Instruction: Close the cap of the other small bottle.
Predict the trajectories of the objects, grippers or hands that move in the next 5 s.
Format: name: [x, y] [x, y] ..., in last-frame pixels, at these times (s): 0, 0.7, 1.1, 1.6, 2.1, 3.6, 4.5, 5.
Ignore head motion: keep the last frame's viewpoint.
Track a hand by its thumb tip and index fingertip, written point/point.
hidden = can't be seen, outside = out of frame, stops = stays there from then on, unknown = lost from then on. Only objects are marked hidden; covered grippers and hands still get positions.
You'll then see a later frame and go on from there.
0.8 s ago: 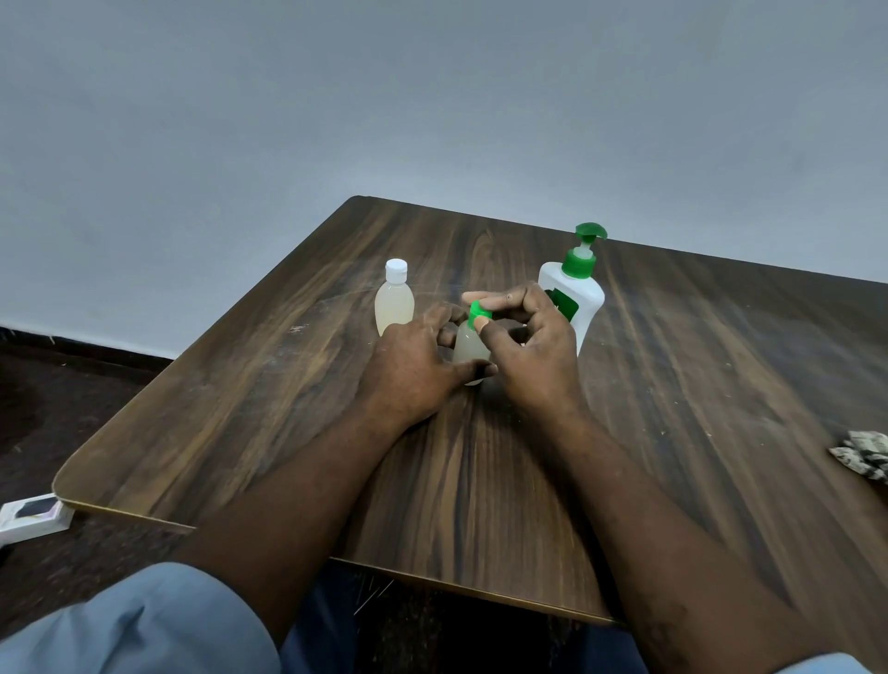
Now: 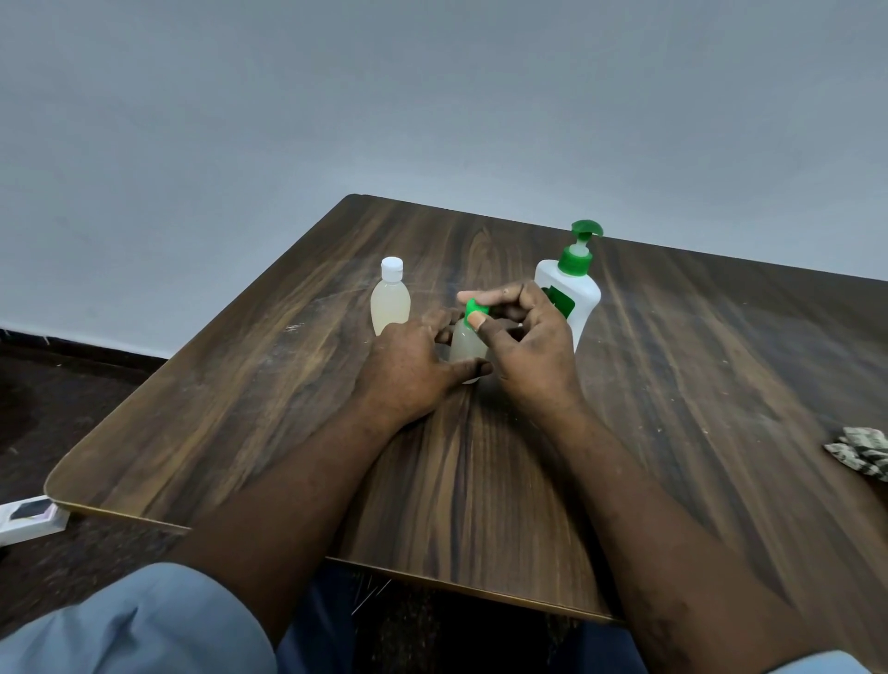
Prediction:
small bottle with green cap: [469, 343] [468, 339] [468, 337] [466, 333] [464, 318] stops
small bottle with white cap: [390, 299] [390, 299] [390, 299] [390, 299] [406, 304] stops
white and green Dettol pump bottle: [568, 295] [568, 295] [568, 295] [568, 295] [568, 295] [568, 295] [545, 299] [542, 301]
left hand: [492, 358]/[465, 310] [486, 354]/[461, 331] [480, 351]/[457, 325] [384, 313]/[358, 290] [425, 328]/[399, 295] [430, 334]/[412, 308] [426, 336]/[411, 299] [424, 340]/[408, 284]
right hand: [476, 318]/[485, 305] [473, 316]/[476, 288] [470, 312]/[472, 291] [449, 344]/[468, 306] [454, 333]/[468, 302] [549, 263]/[580, 267] [524, 314]/[556, 277] [518, 325]/[543, 284]

